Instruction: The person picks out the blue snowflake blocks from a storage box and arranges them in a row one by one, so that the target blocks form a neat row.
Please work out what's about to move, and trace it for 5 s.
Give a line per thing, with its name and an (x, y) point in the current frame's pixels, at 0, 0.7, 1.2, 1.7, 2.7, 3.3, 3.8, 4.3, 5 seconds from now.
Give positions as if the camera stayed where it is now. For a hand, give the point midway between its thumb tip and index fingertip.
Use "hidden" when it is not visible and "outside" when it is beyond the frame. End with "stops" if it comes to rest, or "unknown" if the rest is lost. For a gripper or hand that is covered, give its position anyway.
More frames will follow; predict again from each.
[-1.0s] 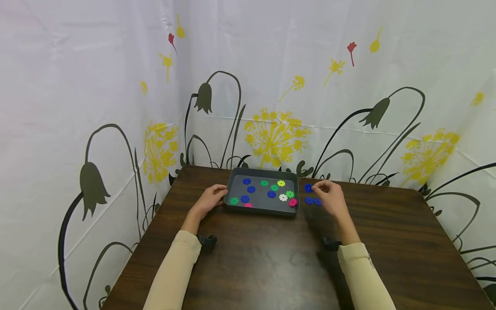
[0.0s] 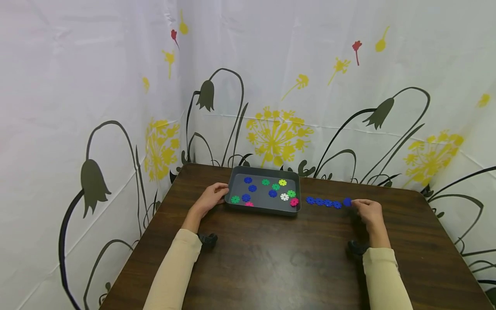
right hand: (341, 201) (338, 204) (338, 201) (311, 187) (267, 192) stops

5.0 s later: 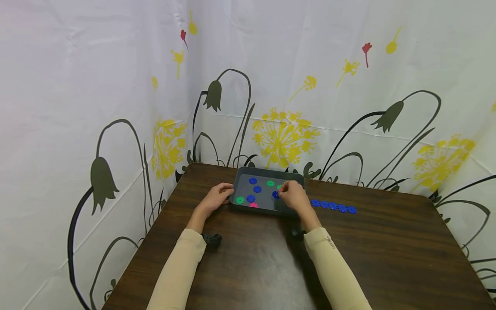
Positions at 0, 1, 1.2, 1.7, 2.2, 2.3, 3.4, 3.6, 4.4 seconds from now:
blue snowflake block: (276, 195) (299, 191) (306, 191) (331, 190) (356, 195) (359, 196) (362, 210) stops
right hand: (269, 193) (294, 190) (300, 189) (325, 188) (349, 193) (351, 195) (355, 210) (355, 210) (346, 203)

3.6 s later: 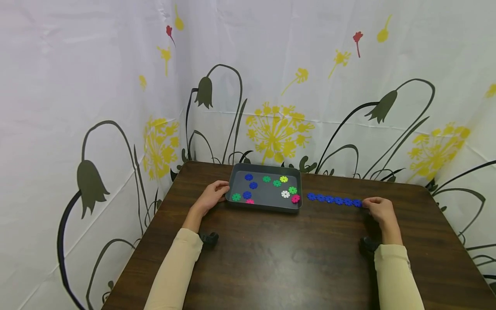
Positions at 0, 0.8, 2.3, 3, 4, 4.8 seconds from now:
right hand: (352, 203) (343, 196) (253, 186) (240, 192) (242, 194) (246, 192)

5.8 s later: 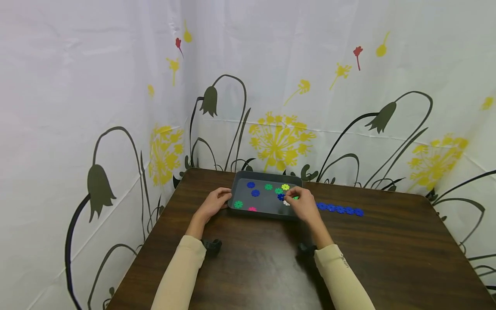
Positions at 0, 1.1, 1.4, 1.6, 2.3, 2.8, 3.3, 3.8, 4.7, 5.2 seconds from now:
blue snowflake block: (281, 196) (324, 201) (339, 200) (350, 200) (370, 209) (370, 212) stops
right hand: (275, 196) (318, 199) (331, 199) (342, 200) (362, 209) (363, 212) (363, 212) (361, 211) (316, 188) (284, 185)

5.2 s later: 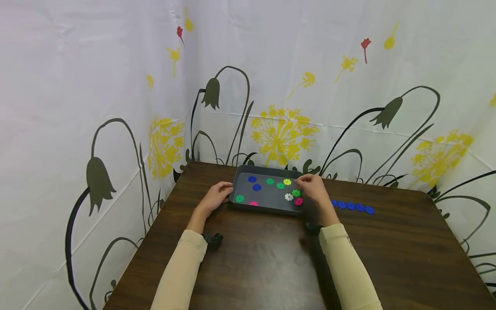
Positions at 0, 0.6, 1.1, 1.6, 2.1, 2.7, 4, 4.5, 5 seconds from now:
blue snowflake block: (257, 188) (257, 188) (257, 188) (257, 187) (257, 187) (257, 187) (256, 193) (262, 186) (279, 186)
right hand: (286, 181) (257, 185) (249, 184) (248, 186) (247, 186) (247, 185) (252, 192) (256, 186) (273, 187)

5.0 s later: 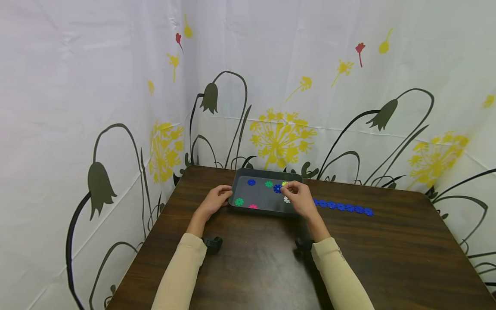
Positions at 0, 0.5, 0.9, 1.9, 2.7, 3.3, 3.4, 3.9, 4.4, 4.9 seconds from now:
blue snowflake block: (277, 189) (300, 190) (318, 192) (372, 205) (380, 212) stops
right hand: (272, 190) (293, 191) (312, 192) (364, 208) (372, 214) (371, 213) (372, 213) (365, 204) (325, 190) (294, 182)

